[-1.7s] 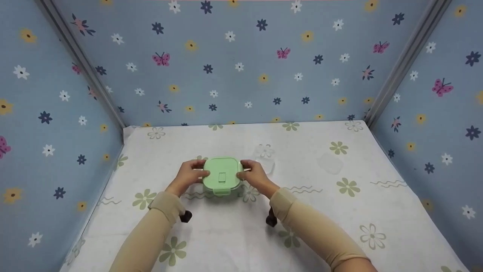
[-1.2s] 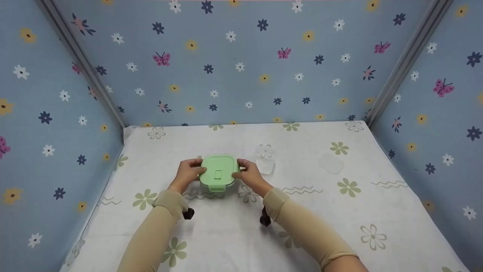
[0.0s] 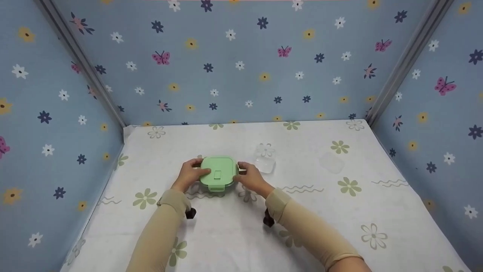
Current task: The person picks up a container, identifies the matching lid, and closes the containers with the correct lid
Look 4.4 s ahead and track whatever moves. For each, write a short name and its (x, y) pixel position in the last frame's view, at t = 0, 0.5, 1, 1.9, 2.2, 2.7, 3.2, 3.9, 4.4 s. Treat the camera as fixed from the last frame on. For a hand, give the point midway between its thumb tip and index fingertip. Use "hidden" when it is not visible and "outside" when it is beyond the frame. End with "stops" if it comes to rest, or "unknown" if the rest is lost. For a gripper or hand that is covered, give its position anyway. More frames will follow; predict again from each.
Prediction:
right hand: (230, 166) (237, 170) (246, 169) (260, 165) (265, 163) (269, 159) (268, 157) (265, 154) (263, 152)

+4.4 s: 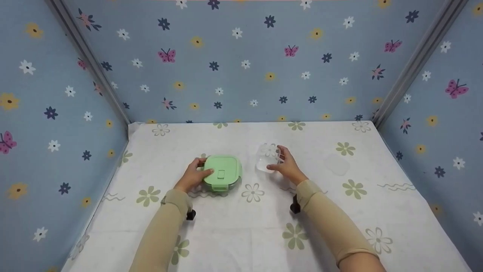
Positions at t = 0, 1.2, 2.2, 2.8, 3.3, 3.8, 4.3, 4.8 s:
small clear plastic container: (268, 159) (269, 162) (272, 170) (272, 178) (274, 188) (274, 195) stops
left hand: (206, 161) (206, 160) (206, 160) (206, 160) (206, 160) (205, 160) (211, 156) (228, 161)
right hand: (267, 152) (270, 156) (271, 165) (272, 173) (273, 182) (274, 188) (275, 190) (274, 192)

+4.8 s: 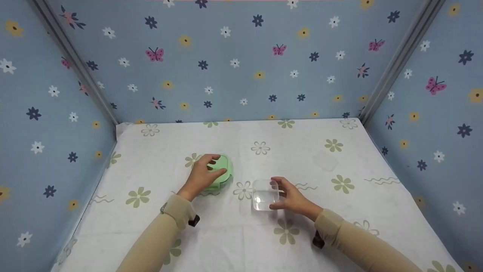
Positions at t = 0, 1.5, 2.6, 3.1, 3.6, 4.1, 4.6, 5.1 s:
left hand: (218, 160) (251, 187) (256, 188) stops
right hand: (265, 189) (265, 189) (267, 187) (274, 176) (285, 165) (296, 156) (307, 150) (316, 146)

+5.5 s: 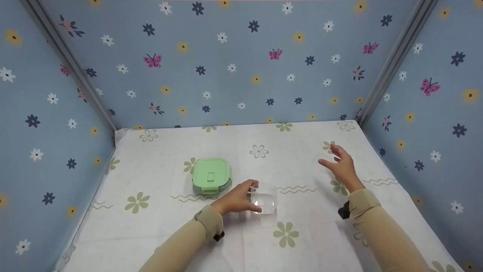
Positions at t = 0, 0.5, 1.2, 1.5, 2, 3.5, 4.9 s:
right hand: (320, 149) (325, 151) (328, 152) (327, 155) (325, 158) stops

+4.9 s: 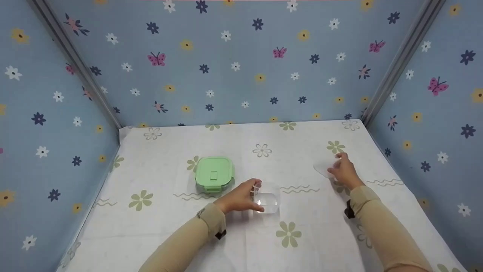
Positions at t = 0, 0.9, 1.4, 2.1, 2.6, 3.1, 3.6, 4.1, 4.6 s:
small translucent plastic lid: (326, 168) (325, 169) (324, 170) (319, 169) (313, 168) (307, 168) (302, 166) (298, 167) (292, 171)
left hand: (258, 192) (258, 192) (258, 192) (258, 192) (258, 191) (258, 191) (258, 184) (257, 176) (259, 174)
right hand: (326, 158) (323, 162) (322, 160) (318, 159) (313, 159) (309, 159) (304, 160) (297, 164) (291, 167)

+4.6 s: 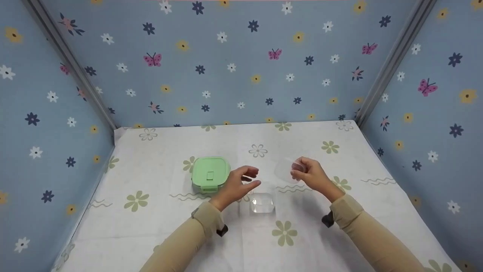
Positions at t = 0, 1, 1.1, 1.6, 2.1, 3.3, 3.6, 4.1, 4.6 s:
small translucent plastic lid: (288, 171) (275, 179) (275, 179) (272, 180) (267, 178) (264, 186) (264, 190) stops
left hand: (255, 173) (259, 170) (258, 170) (258, 171) (253, 170) (249, 175) (248, 179) stops
right hand: (286, 167) (273, 177) (272, 177) (270, 178) (272, 172) (269, 174) (268, 177) (268, 181) (267, 181)

